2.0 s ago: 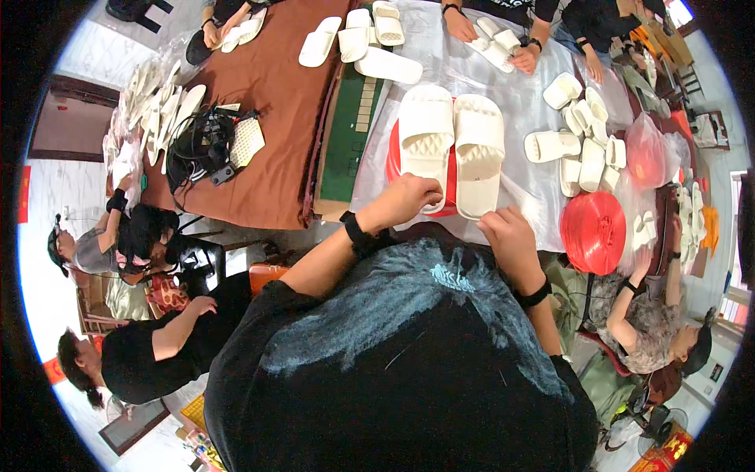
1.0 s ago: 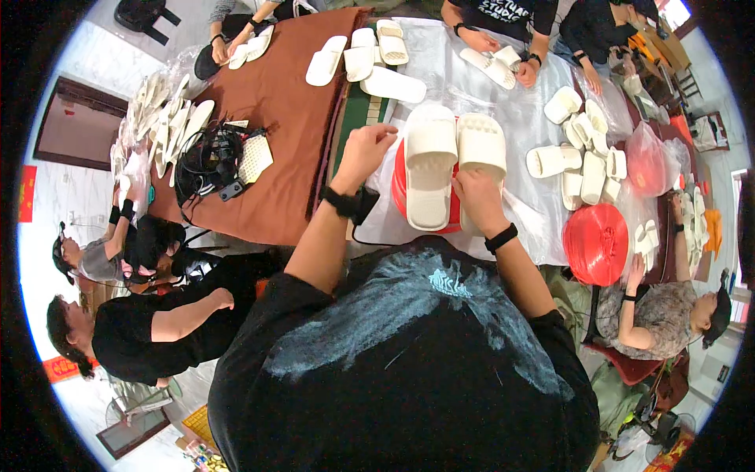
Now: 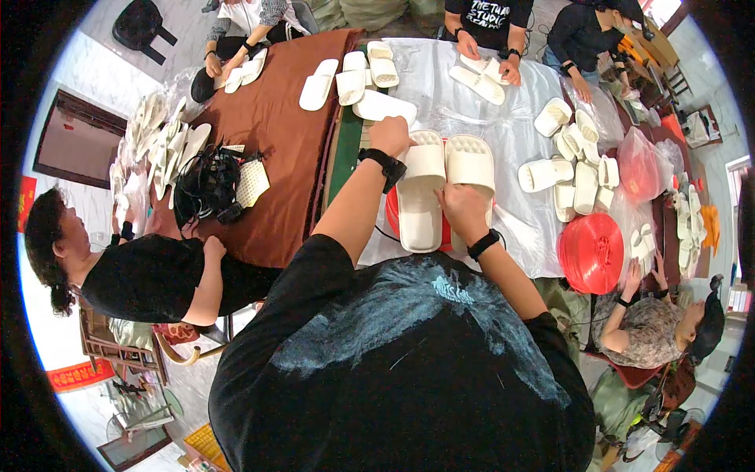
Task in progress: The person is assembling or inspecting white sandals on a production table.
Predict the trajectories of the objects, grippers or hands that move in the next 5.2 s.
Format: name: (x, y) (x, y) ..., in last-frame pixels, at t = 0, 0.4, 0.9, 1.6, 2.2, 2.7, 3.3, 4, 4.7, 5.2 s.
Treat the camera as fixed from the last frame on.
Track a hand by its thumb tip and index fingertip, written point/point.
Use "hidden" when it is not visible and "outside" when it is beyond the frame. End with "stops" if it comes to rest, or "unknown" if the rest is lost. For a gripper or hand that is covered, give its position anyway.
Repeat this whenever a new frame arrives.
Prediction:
white slide sandal: (420, 190) (421, 191) (423, 206) stops
white slide sandal: (470, 182) (468, 183) (470, 186) (470, 187) (473, 185) (464, 202) stops
left hand: (414, 144)/(396, 132) (407, 137)/(401, 130) (456, 136)/(462, 134) (463, 139)/(481, 140) (449, 129)/(450, 131) (450, 139)/(451, 137) (444, 136)/(441, 135) (444, 138)/(439, 137) unknown
right hand: (437, 194)/(448, 198) (437, 193)/(449, 198) (440, 198)/(449, 199) (439, 199)/(448, 201) (447, 200)/(452, 195) (457, 142)/(454, 145) stops

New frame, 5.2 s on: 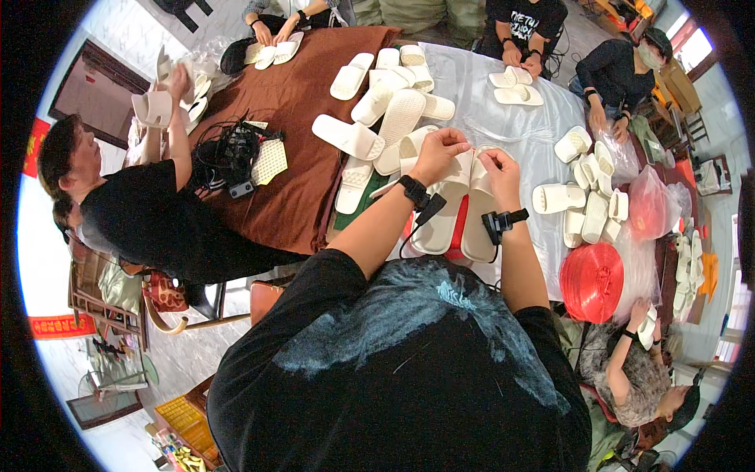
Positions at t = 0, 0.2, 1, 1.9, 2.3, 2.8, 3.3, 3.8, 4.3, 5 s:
right hand: (482, 156)/(481, 158) (480, 157)/(478, 159) (479, 158)/(478, 158) (479, 157)/(477, 159) (480, 157)/(477, 158) (479, 157)/(478, 161) (480, 157)/(477, 159) (482, 157)/(482, 156) (480, 159)/(480, 159) (489, 199)/(490, 183)

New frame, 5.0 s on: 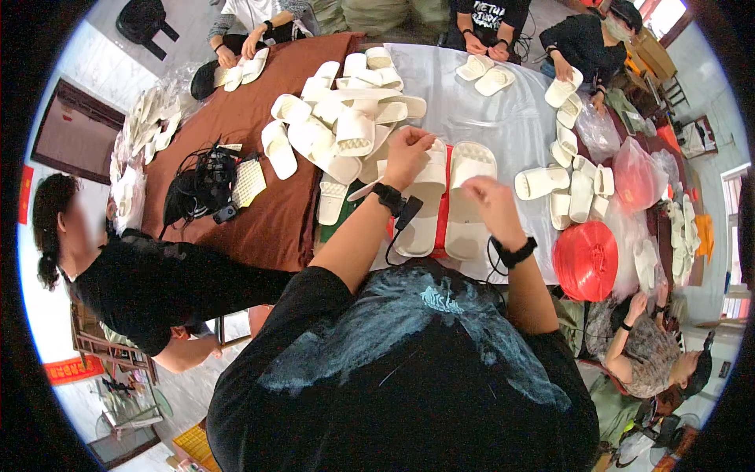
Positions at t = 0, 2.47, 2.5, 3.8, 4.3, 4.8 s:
white slide sandal: hidden hidden hidden (354, 127) (329, 119) (457, 195)
white slide sandal: hidden hidden hidden hidden (309, 107) (394, 174)
left hand: (433, 136)/(430, 137) (437, 234)/(437, 226) (438, 233)/(439, 225) (348, 142)/(352, 144) (308, 138)/(312, 130) (368, 150)/(375, 156)
right hand: (469, 194)/(469, 177) (534, 329)/(531, 332) (534, 331)/(531, 333) (522, 350)/(519, 349) (506, 201)/(516, 170) (474, 215)/(478, 181)

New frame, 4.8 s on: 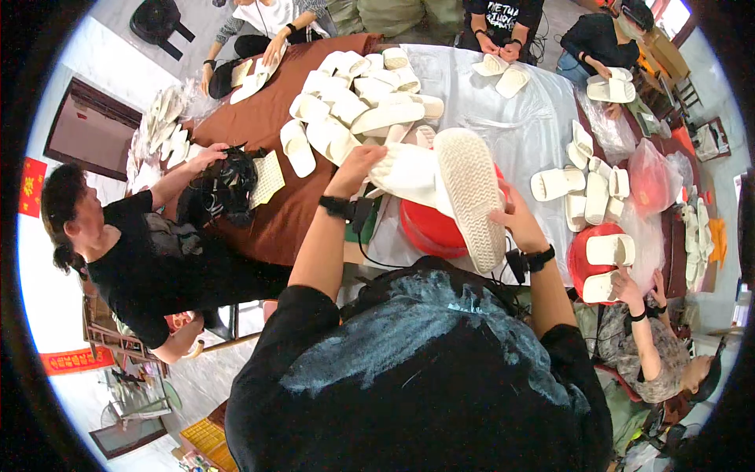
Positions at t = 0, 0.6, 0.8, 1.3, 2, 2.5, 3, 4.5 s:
white slide sandal: (472, 195) (479, 200) (475, 204) (436, 208) (432, 194) stops
white slide sandal: (410, 173) (458, 150) (446, 140) (471, 172) (481, 189) stops
left hand: (385, 150)/(392, 156) (471, 159)/(463, 125) (489, 180)/(477, 138) (404, 174)/(393, 153) (413, 144)/(417, 135) (404, 139)/(406, 133) (456, 171)/(457, 137) (465, 193)/(473, 152)
right hand: (489, 214)/(493, 181) (505, 236)/(511, 205) (490, 228)/(502, 189) (488, 196)/(493, 167) (504, 234)/(507, 214) (502, 240)/(506, 220) (550, 232)/(551, 227) (498, 196)/(505, 189)

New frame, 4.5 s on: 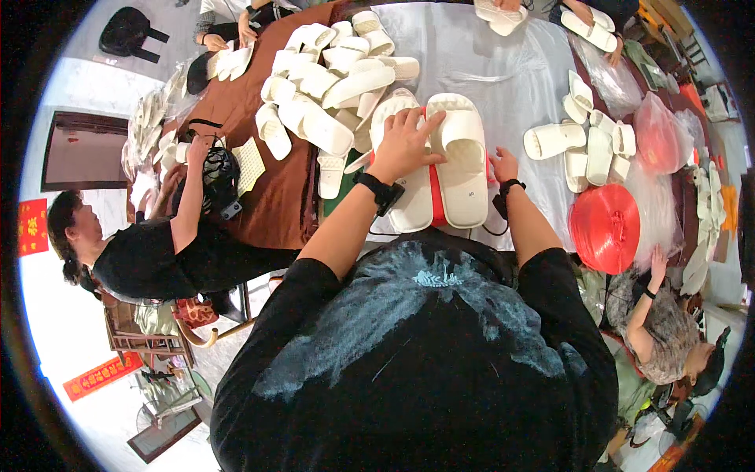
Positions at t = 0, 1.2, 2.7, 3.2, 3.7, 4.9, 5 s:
left hand: (441, 160)/(444, 115) (440, 159)/(444, 114) (406, 209)/(412, 218) (410, 214)/(415, 224) (409, 199)/(414, 210) (416, 96)/(419, 93) (433, 101)/(440, 96)
right hand: (489, 155)/(496, 147) (563, 116)/(560, 98) (454, 223)/(455, 219) (456, 207)/(455, 205) (456, 200)/(454, 197) (461, 171)/(454, 161) (461, 171)/(453, 162)

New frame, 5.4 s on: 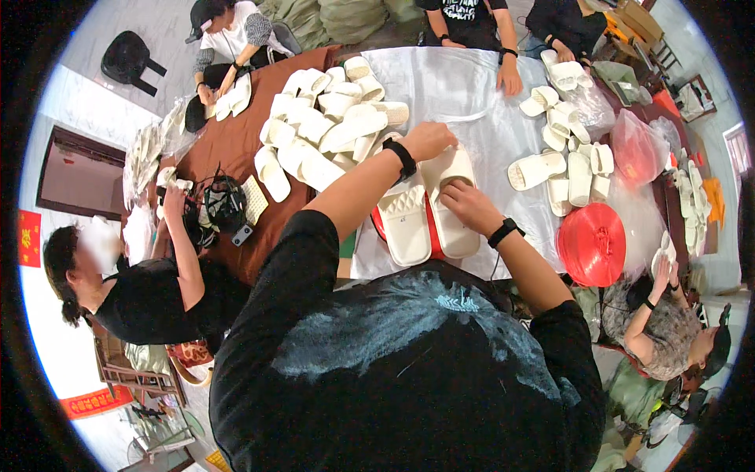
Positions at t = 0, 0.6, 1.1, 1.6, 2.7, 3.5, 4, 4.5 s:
left hand: (444, 144)/(458, 144) (418, 145)/(420, 142) (410, 143)/(409, 141) (410, 154)/(405, 152) (416, 155)/(413, 152) stops
right hand: (451, 207)/(444, 199) (438, 154)/(434, 142) (423, 149)/(427, 148) (419, 157)/(422, 155) (425, 153)/(428, 154) (420, 159)/(422, 156) stops

